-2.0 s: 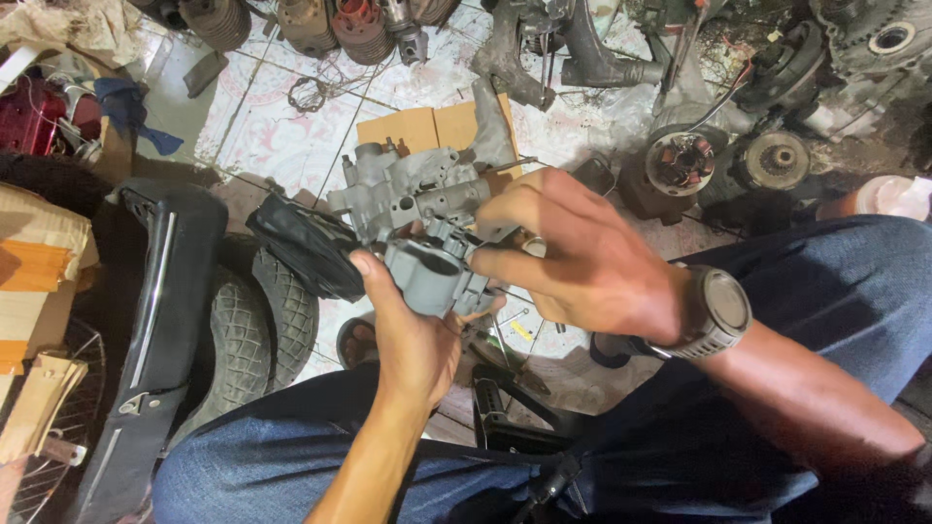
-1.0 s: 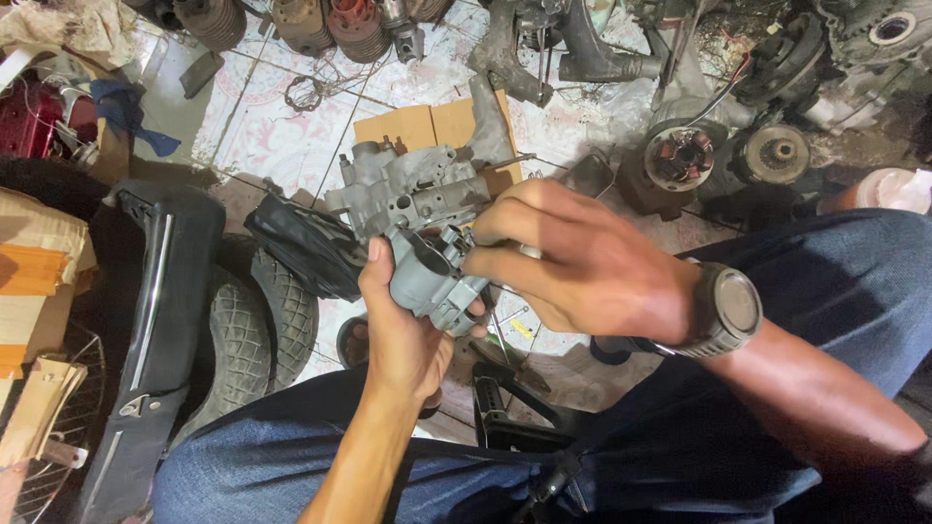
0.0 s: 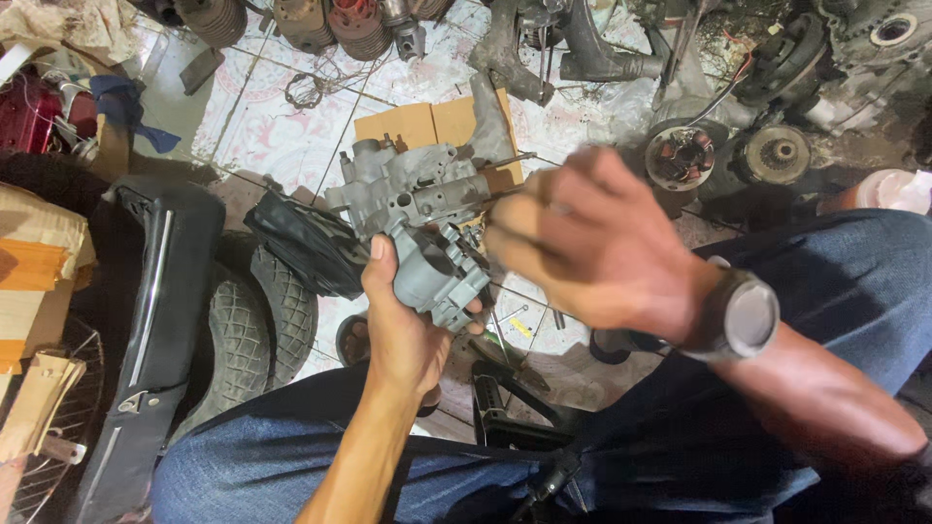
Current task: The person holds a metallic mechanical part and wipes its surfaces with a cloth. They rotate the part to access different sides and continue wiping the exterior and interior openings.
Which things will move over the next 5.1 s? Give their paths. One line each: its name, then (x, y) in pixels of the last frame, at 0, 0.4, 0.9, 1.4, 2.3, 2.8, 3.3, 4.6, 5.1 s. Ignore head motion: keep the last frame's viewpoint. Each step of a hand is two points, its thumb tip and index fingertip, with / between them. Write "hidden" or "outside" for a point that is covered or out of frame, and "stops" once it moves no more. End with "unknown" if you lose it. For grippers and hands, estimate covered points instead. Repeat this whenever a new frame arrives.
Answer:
small grey cloth scrap: hidden hidden hidden hidden hidden hidden hidden (467, 254) (471, 284)
left hand: (379, 249)/(451, 247) (385, 247)/(456, 253) (383, 257)/(451, 256) (384, 256)/(449, 255) (387, 255)/(436, 242) (391, 259)/(421, 254) (374, 254)/(442, 257) (377, 239)/(455, 246) (377, 248)/(436, 232)
right hand: (530, 227)/(493, 236) (515, 236)/(493, 244) (525, 231)/(491, 241) (522, 251)/(493, 258) (497, 263)/(484, 273) (517, 257)/(502, 257) (514, 240)/(504, 255) (491, 276)/(474, 283) (468, 291)/(473, 285)

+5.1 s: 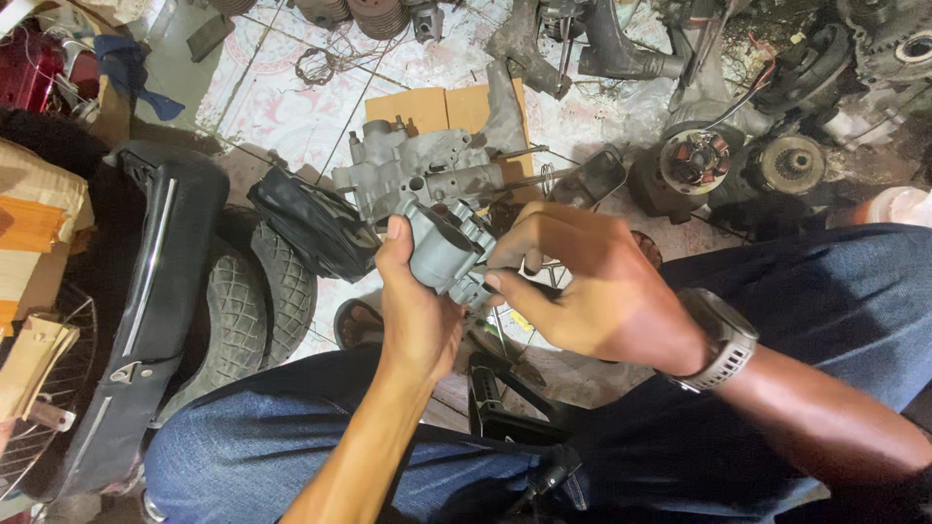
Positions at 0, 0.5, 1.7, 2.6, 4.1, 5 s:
grey metal carburetor body: (450, 252) (449, 252) (431, 260) (432, 253) (449, 255) (459, 256)
small grey cloth scrap: (497, 272) (490, 271) (483, 288) (478, 274) hidden hidden
left hand: (397, 229)/(457, 217) (394, 238)/(436, 214) (360, 269)/(429, 207) (376, 271)/(419, 216) (391, 226)/(473, 204) (398, 225)/(477, 215)
right hand: (493, 279)/(500, 273) (491, 279)/(517, 286) (494, 308)/(490, 307) (494, 307)/(496, 315) (497, 261)/(486, 274) (514, 264)/(490, 273)

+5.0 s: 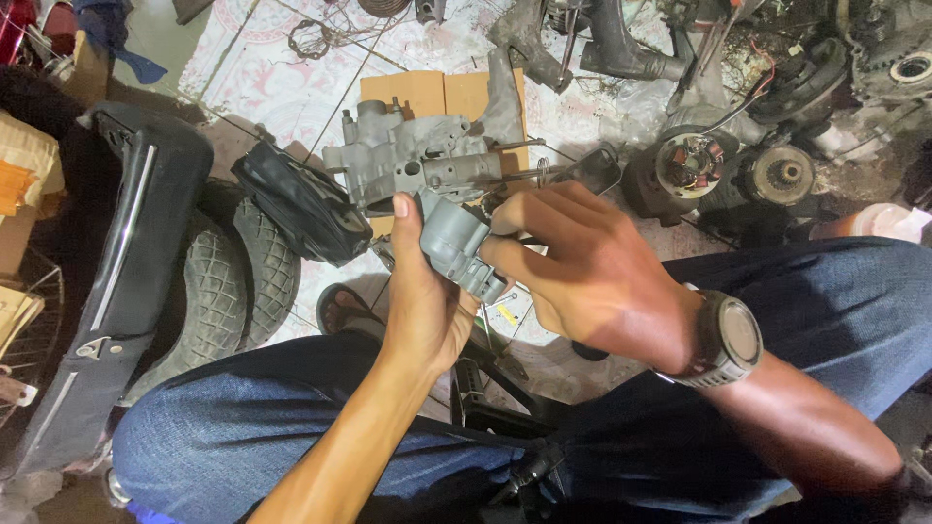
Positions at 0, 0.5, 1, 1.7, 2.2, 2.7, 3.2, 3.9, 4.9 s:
grey metal carburetor body: (459, 245) (457, 247) (460, 244) (446, 227) (447, 225) (450, 218) stops
small grey cloth scrap: hidden hidden hidden (491, 242) (500, 246) (499, 233) (501, 223) (502, 236) (501, 209)
left hand: (398, 208)/(479, 203) (399, 204)/(480, 200) (405, 206)/(472, 204) (394, 207)/(454, 201) (404, 210)/(465, 201) (418, 213)/(443, 221) (405, 209)/(450, 191) (382, 208)/(467, 193) (432, 212)/(474, 206)
right hand: (519, 256)/(494, 263) (537, 246)/(507, 261) (521, 237)/(488, 257) (499, 251)/(498, 259) (498, 245)/(517, 257) (496, 244)/(521, 250) (508, 238)/(501, 230) (510, 252)/(512, 237) (516, 226)/(510, 208)

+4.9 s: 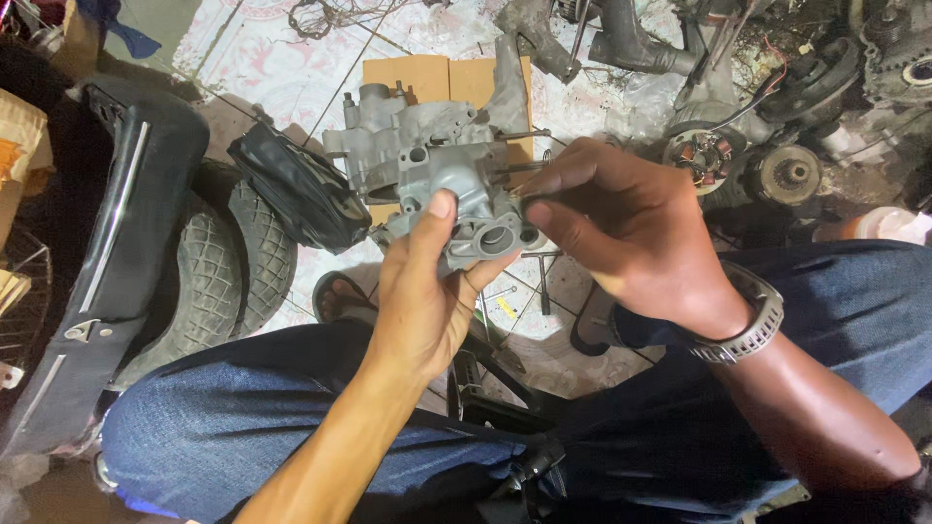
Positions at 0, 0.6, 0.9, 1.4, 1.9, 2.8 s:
grey metal carburetor body: (463, 208) (460, 210) (472, 212) (474, 250) (459, 252) (456, 257)
small grey cloth scrap: (520, 202) (526, 192) (549, 166) (516, 228) (479, 238) (476, 241)
left hand: (445, 203)/(486, 198) (385, 193)/(457, 169) (409, 194)/(463, 179) (417, 238)/(465, 227) (410, 244)/(451, 238) (419, 244)/(451, 238)
right hand: (534, 220)/(530, 201) (537, 209)/(537, 200) (558, 181)/(562, 165) (535, 237)/(538, 208) (486, 266)/(482, 248) (493, 268)/(498, 264)

